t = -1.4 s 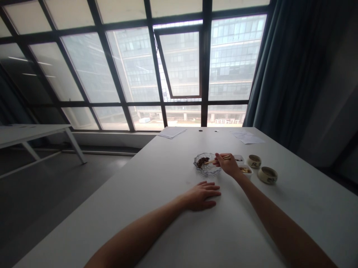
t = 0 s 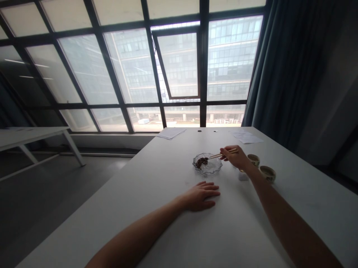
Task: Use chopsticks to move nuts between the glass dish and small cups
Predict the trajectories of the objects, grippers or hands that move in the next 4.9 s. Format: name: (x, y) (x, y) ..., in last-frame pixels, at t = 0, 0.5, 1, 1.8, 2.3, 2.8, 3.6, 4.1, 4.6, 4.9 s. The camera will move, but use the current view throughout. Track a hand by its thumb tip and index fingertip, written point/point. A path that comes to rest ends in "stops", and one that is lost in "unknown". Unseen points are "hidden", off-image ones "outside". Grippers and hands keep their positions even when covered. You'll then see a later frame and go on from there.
pair of wooden chopsticks: (223, 154) (219, 160) (221, 158) (220, 158) (220, 159) (242, 146) (216, 159) (217, 160) (249, 146) (244, 145)
right hand: (219, 149)/(221, 154) (214, 155)/(216, 161) (217, 150)/(219, 158) (216, 152)/(219, 159) (216, 152)/(216, 156) (238, 136)/(239, 146) (212, 152)/(214, 160) (213, 150)/(215, 159) (245, 137)/(246, 145) (239, 137)/(240, 144)

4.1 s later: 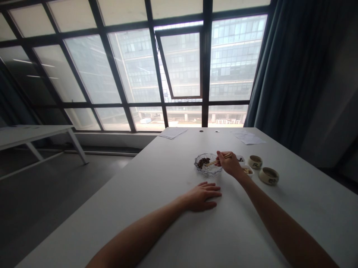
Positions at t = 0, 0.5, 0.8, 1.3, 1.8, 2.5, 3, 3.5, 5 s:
pair of wooden chopsticks: (219, 160) (252, 147) (247, 145) (215, 162) (218, 161) (219, 161) (242, 148) (245, 148) (252, 148)
right hand: (215, 150)/(217, 160) (248, 137)/(249, 146) (242, 137)/(242, 144) (210, 162)/(211, 165) (214, 156)/(216, 162) (214, 156)/(217, 163) (238, 139)/(238, 147) (239, 141)/(242, 147) (247, 136)/(250, 146)

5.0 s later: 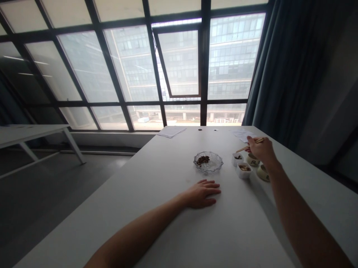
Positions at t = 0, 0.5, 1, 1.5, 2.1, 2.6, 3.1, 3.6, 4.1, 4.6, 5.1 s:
pair of wooden chopsticks: (250, 146) (218, 157) (214, 161) (215, 161) (217, 160) (243, 146) (248, 146) (228, 149) (230, 147) (223, 154) (219, 158)
right hand: (246, 134)/(248, 144) (215, 152)/(218, 158) (210, 158)/(213, 163) (211, 156)/(212, 162) (213, 154)/(215, 161) (239, 138)/(240, 145) (243, 139)/(245, 144) (225, 143)/(226, 151) (227, 141)/(226, 149) (218, 149)/(220, 157) (214, 152)/(216, 162)

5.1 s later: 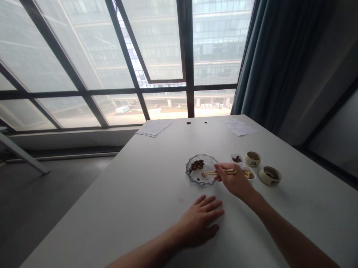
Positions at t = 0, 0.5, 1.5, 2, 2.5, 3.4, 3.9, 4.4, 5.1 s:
pair of wooden chopsticks: (219, 173) (261, 150) (216, 175) (215, 175) (217, 175) (217, 175) (218, 172) stops
small light brown nut: (202, 174) (235, 151) hidden hidden hidden hidden hidden hidden hidden
right hand: (213, 165)/(216, 177) (256, 140)/(254, 149) (210, 169)/(214, 179) (209, 170)/(212, 181) (211, 169)/(214, 179) (211, 172)/(215, 182) (214, 163)/(217, 173) (212, 165)/(212, 172) (214, 163)/(213, 170)

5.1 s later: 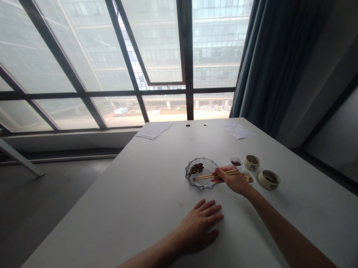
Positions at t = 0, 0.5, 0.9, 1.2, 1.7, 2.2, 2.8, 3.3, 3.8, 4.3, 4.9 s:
pair of wooden chopsticks: (217, 175) (256, 176) (291, 177) (334, 201) (270, 181) (213, 169) (212, 170) (213, 164) (211, 165) (205, 168) (217, 162)
left hand: (220, 237)/(226, 219) (220, 237)/(227, 219) (215, 234)/(227, 219) (215, 231)/(227, 218) (215, 231)/(228, 218) (219, 236)/(227, 220) (215, 232)/(225, 223) stops

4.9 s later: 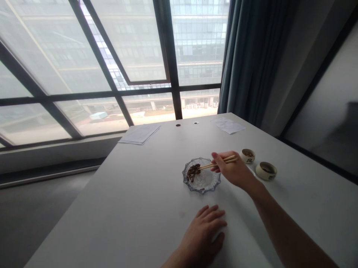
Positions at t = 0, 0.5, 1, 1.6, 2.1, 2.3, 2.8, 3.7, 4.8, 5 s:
pair of wooden chopsticks: (218, 163) (255, 147) (235, 156) (212, 167) (242, 149) (256, 146) (228, 156) (232, 154) (215, 168) (213, 168)
right hand: (211, 154)/(212, 165) (247, 138)/(247, 146) unknown

